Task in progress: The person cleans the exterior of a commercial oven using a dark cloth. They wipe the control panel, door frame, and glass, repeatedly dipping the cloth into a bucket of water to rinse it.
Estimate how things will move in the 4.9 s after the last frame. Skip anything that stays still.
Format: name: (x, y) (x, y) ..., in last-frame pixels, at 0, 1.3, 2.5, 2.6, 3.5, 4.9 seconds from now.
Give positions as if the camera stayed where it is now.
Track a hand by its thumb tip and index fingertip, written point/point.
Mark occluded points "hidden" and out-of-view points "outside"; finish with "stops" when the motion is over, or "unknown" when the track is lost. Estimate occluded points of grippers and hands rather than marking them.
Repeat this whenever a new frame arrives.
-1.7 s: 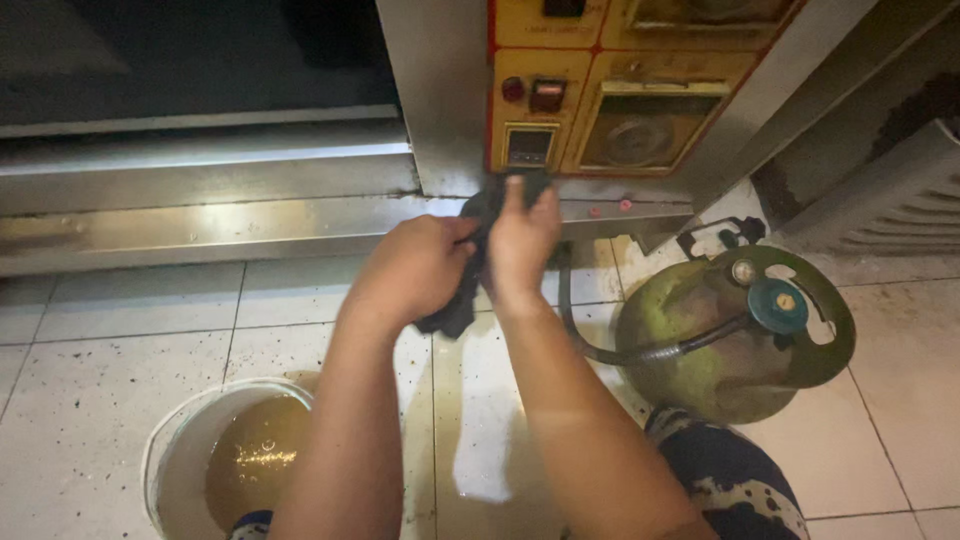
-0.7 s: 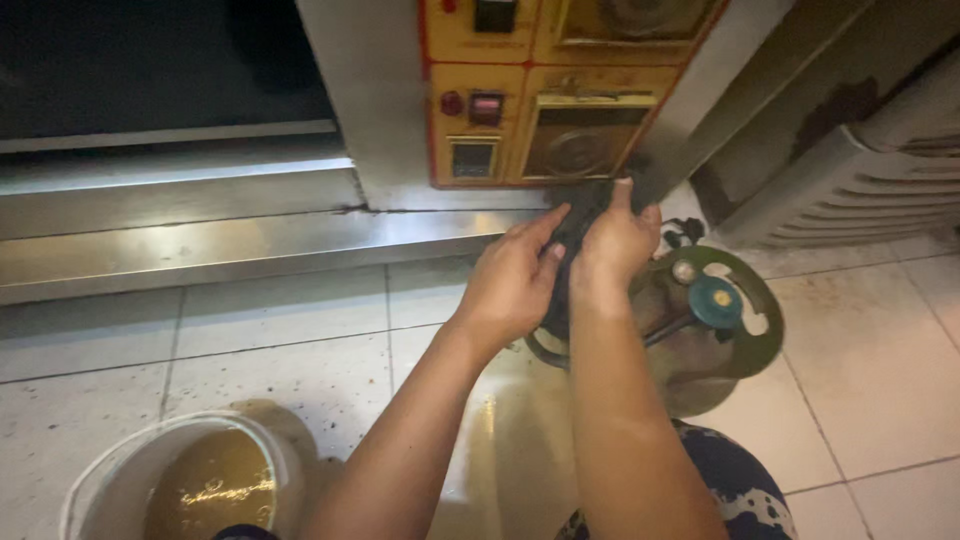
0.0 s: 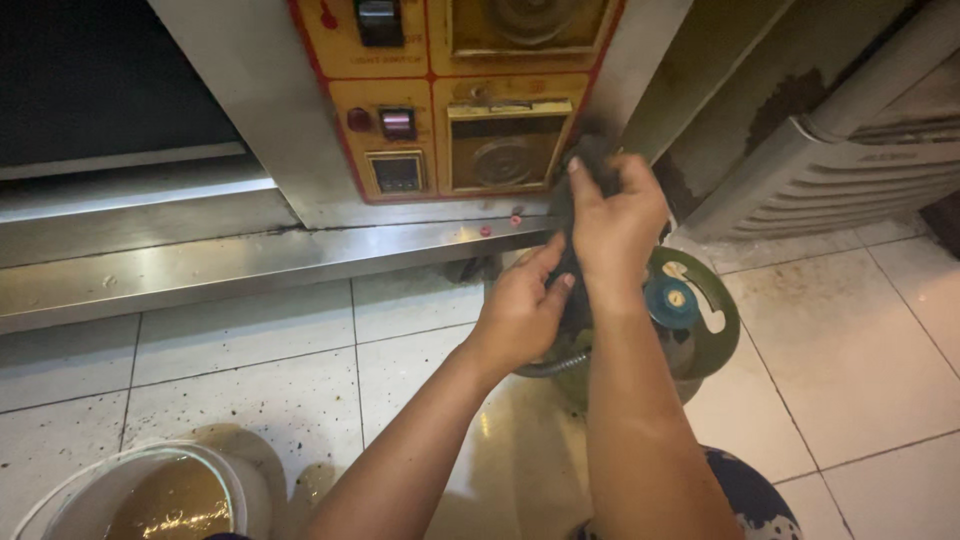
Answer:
dark cleaning cloth: (574, 218) (617, 133) outside (654, 34) (616, 112) (333, 267)
left hand: (569, 279)/(562, 233) (604, 234)/(603, 175) (664, 65)/outside (628, 113)/outside (531, 259)/(528, 202) (406, 252)/(395, 219)
right hand: (576, 170)/(600, 171) (616, 82)/(650, 82) unknown

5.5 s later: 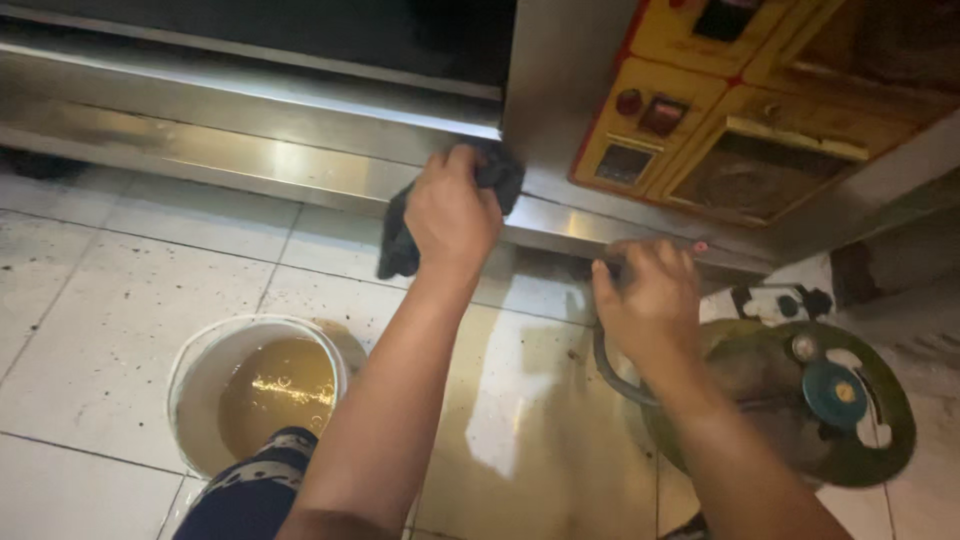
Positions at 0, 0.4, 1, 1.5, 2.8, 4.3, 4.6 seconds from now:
dark cleaning cloth: (447, 202) (457, 172) (448, 173) (471, 183) (573, 128) (536, 157) (504, 229)
left hand: (480, 191)/(478, 163) (478, 154)/(466, 125) (482, 120)/(456, 118) (481, 159)/(463, 146) (570, 100)/(564, 48) (563, 125)/(559, 82) (498, 177)/(496, 148)
right hand: (600, 269)/(615, 251) (581, 266)/(591, 251) (558, 251)/(566, 243) (558, 248)/(567, 239) (584, 199)/(590, 193) (525, 194)/(604, 122) (529, 224)/(558, 168)

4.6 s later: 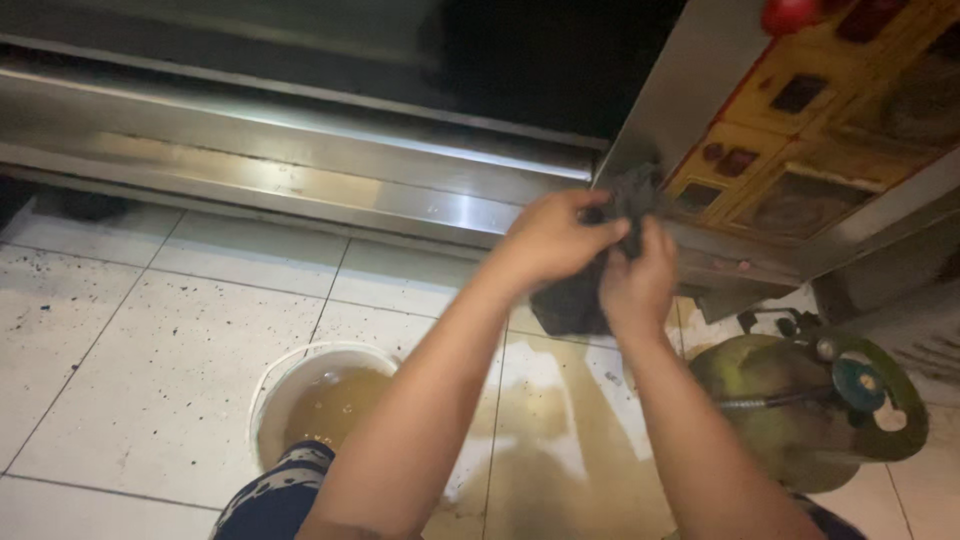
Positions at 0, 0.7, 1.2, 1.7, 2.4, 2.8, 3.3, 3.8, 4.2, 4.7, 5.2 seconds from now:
dark cleaning cloth: (603, 255) (520, 257) (438, 159) (457, 171) (406, 187) (517, 256) (373, 173) (623, 240) (551, 242) (608, 242) (434, 304)
left hand: (616, 210)/(601, 188) (405, 197)/(403, 192) (394, 193)/(397, 188) (401, 207)/(400, 193) (374, 213)/(370, 200) (391, 217)/(390, 196) (355, 204)/(339, 171) (469, 239)/(477, 212) (523, 250)/(526, 225) (574, 321)/(555, 295) (430, 303)/(427, 291)
right hand: (618, 252)/(648, 206) (524, 240)/(544, 224) (428, 184)/(444, 169) (451, 207)/(473, 201) (416, 213)/(420, 215) (543, 240)/(549, 242) (389, 206)/(396, 205) (624, 247)/(638, 252) (590, 236)/(594, 242) (614, 268)/(619, 272) (467, 277)/(464, 292)

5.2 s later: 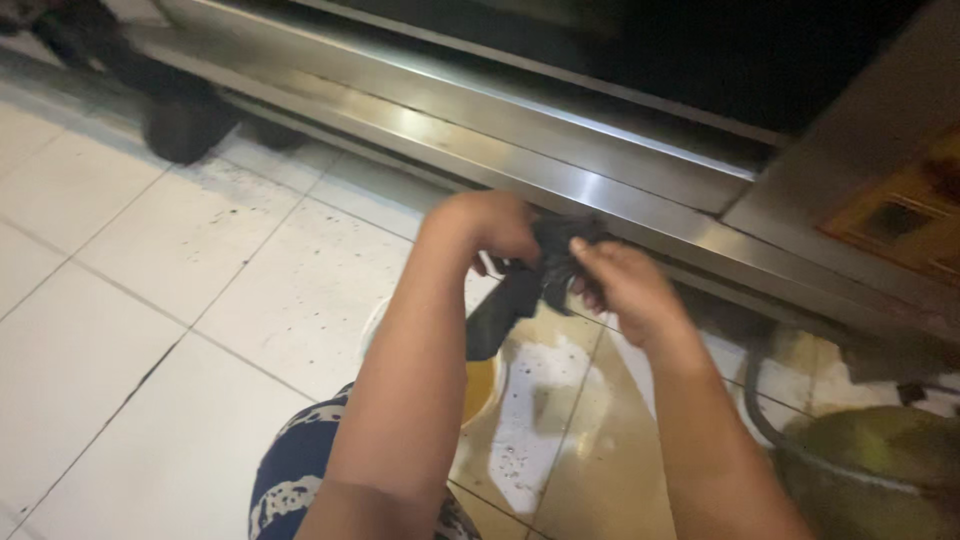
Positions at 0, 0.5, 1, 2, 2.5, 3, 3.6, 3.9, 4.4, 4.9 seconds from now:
dark cleaning cloth: (540, 267) (544, 216) (596, 217) (420, 140) (343, 94) (190, 34) (327, 115) (388, 126) (479, 329) (497, 328)
left hand: (537, 264)/(535, 253) (541, 209)/(516, 156) (593, 266)/(606, 198) (428, 166)/(423, 136) (343, 128)/(335, 81) (207, 67)/(170, 42) (371, 103)/(376, 117) (436, 162)/(435, 156) (513, 315)/(511, 315) (505, 338)/(505, 335)
right hand: (580, 247)/(572, 262) (539, 238)/(546, 222) (602, 220)/(630, 207) (395, 159)/(398, 117) (313, 105)/(309, 76) (281, 99)/(278, 75) (303, 76)/(307, 64) (394, 102)/(389, 86) (513, 323)/(513, 307) (469, 352)/(469, 336)

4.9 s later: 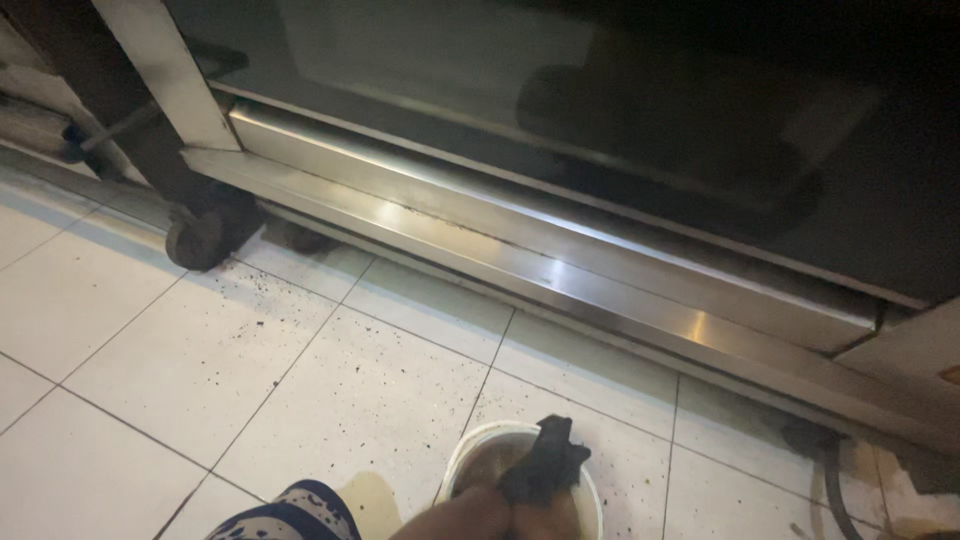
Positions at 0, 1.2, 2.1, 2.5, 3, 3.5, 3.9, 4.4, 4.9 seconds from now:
dark cleaning cloth: (546, 465) (523, 523) (541, 482) (557, 456) (554, 469) (543, 466) (543, 477) (570, 488) (557, 475)
left hand: (561, 481)/(558, 476) (501, 539)/(505, 514) (523, 499)/(516, 449) (551, 444)/(541, 439) (553, 525)/(561, 445) (550, 507)/(547, 494) (553, 496)/(512, 459) (560, 507)/(573, 461) (556, 494)/(557, 491)
right hand: (515, 494)/(512, 473) (515, 514)/(522, 499) (559, 451)/(550, 449) (571, 443)/(555, 437) (562, 442)/(540, 444) (534, 450)/(546, 449) (545, 450)/(532, 449) (583, 456)/(559, 458) (556, 447)/(557, 452)

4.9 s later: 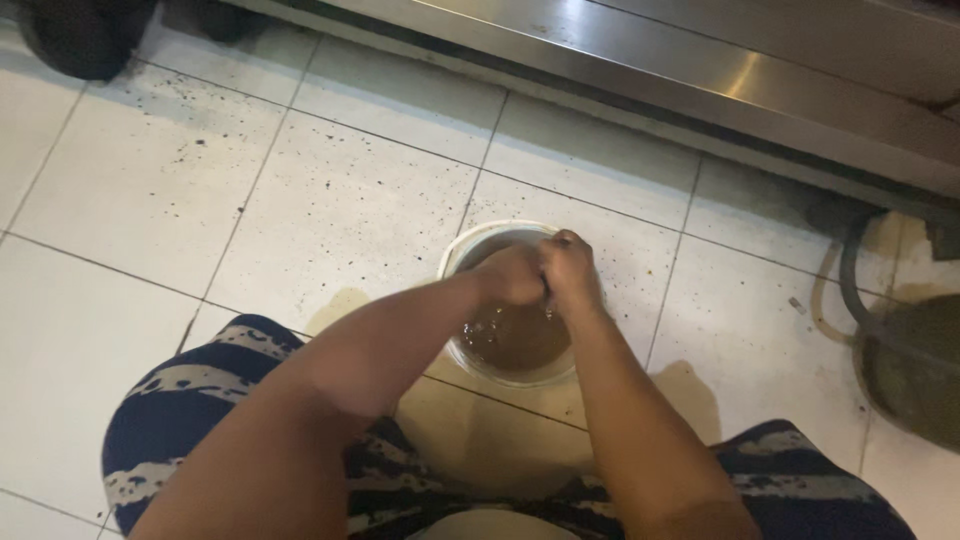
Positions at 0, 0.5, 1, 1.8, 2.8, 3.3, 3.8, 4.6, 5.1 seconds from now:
dark cleaning cloth: (543, 274) (521, 280) outside hidden hidden hidden hidden hidden hidden
left hand: (541, 293)/(542, 290) (538, 276)/(531, 267) unknown
right hand: (542, 246)/(542, 251) (532, 234)/(517, 244) outside unknown

